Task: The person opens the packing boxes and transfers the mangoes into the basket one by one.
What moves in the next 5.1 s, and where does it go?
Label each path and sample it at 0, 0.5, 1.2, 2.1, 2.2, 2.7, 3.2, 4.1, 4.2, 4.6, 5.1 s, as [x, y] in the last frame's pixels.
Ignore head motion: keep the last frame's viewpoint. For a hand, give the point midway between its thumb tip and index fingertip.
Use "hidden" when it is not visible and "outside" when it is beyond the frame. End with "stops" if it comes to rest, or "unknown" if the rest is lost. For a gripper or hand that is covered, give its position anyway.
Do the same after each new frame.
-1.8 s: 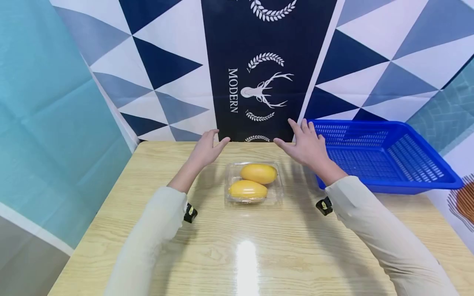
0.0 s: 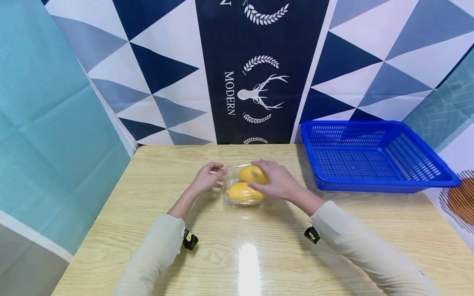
right hand: [258, 173] [247, 183] [244, 190] stops

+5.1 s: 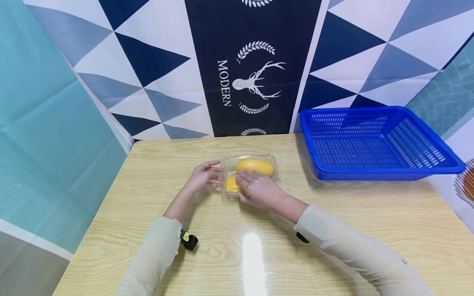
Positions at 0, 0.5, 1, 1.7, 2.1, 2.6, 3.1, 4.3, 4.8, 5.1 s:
clear plastic clamshell box: [250, 178] [250, 178] [250, 177] [250, 175] [249, 171] [249, 168] [248, 164] stops
left hand: [227, 167] [228, 166] [230, 163] [229, 158] [229, 153] [228, 148] stops
right hand: [244, 185] [246, 181] [252, 173] [281, 150] [284, 145] [282, 140] [281, 140] [283, 142] stops

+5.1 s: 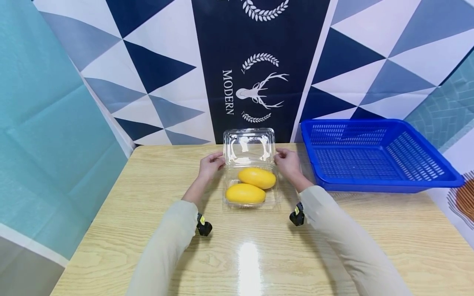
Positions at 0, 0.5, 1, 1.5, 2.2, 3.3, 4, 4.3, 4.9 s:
left hand: [232, 156] [232, 158] [232, 159] [232, 161] [232, 164] [234, 169] stops
right hand: [285, 152] [284, 154] [283, 156] [283, 157] [286, 158] [273, 161] [268, 164] [264, 169] [262, 172]

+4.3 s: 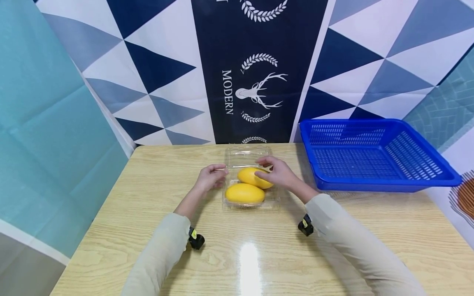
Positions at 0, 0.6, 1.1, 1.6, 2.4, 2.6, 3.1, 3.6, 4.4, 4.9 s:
yellow mango: [256, 178] [256, 178] [256, 178] [255, 177] [255, 177] [255, 177] [254, 174] [254, 173] [255, 169] [256, 166]

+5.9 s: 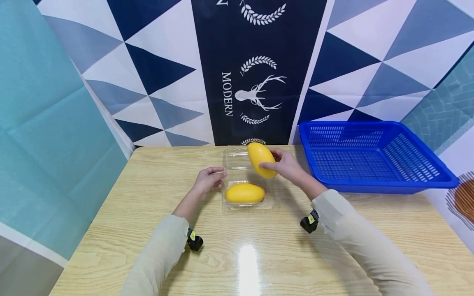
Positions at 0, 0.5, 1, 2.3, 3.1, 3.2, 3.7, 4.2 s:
yellow mango: [262, 160] [268, 157] [273, 154] [285, 148] [295, 146] [296, 145] [300, 143] [306, 141]
right hand: [270, 157] [277, 152] [281, 150] [294, 144] [304, 140] [305, 140] [309, 138] [315, 136]

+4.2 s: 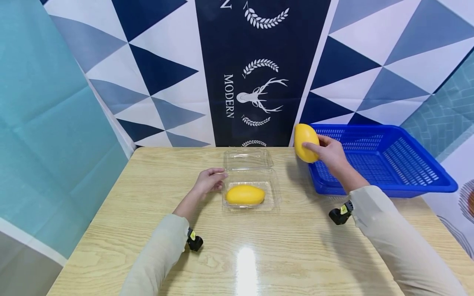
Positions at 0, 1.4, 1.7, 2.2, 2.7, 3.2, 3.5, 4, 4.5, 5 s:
yellow mango: [307, 143] [320, 145] [323, 146] [324, 147] [325, 148] [327, 151] stops
right hand: [316, 138] [330, 140] [332, 141] [334, 142] [335, 143] [337, 145] stops

